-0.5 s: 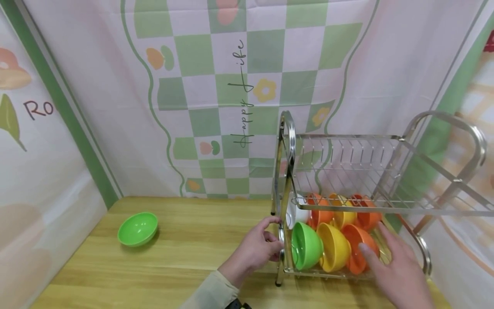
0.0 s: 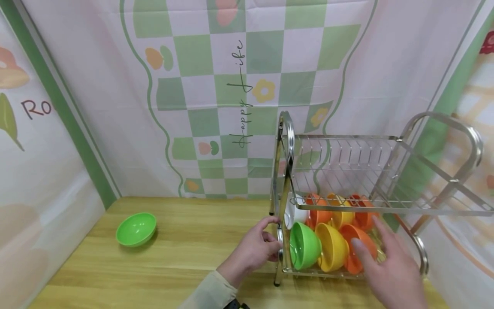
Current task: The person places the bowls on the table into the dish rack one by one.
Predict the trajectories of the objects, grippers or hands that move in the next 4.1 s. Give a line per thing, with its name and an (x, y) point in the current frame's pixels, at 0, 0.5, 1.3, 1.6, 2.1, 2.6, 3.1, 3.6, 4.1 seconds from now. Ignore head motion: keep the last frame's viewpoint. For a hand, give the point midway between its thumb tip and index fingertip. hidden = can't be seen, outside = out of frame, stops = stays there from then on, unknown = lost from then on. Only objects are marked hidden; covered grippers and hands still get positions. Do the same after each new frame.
left hand: (292, 232) (292, 231) (270, 221) (254, 220) (242, 218) (237, 215) (229, 215) (189, 207) (139, 204)
right hand: (375, 226) (340, 222) (301, 222) (294, 225) (286, 225) (290, 226) stops

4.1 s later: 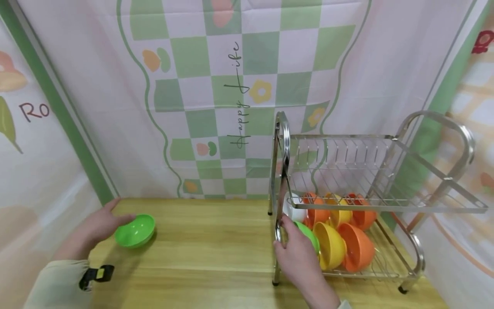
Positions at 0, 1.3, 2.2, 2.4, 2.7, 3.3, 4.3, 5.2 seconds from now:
green plastic bowl: (136, 232) (136, 232) (142, 230) (143, 230) (145, 230) (155, 230) (171, 230) (197, 242)
left hand: (138, 205) (130, 232) (137, 231) (138, 231) (139, 231) (150, 229) (167, 225) (192, 234)

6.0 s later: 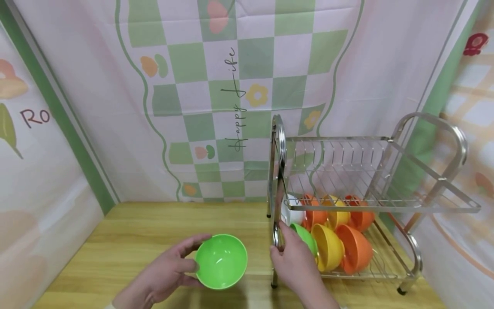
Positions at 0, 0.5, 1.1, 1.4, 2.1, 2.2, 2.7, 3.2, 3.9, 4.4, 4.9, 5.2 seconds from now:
green plastic bowl: (221, 261) (223, 263) (229, 266) (233, 267) (237, 264) (239, 263) (251, 258) (279, 251) (319, 246) (337, 243) (351, 243) (362, 239)
left hand: (216, 252) (218, 255) (224, 257) (227, 258) (232, 255) (233, 254) (237, 244) (247, 226) (277, 234) (287, 231) stops
right hand: (286, 231) (279, 229) (270, 240) (267, 245) (266, 247) (267, 245) (280, 239) (309, 235) (352, 235) (370, 233) (385, 235) (397, 234)

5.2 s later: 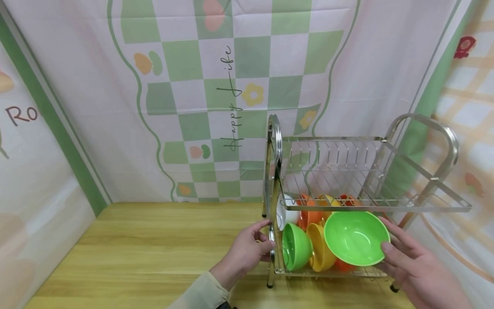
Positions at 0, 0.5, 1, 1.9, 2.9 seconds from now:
green plastic bowl: (357, 238) (373, 231) (386, 233) (376, 242) hidden
right hand: (391, 233) (405, 225) (401, 226) (383, 236) unknown

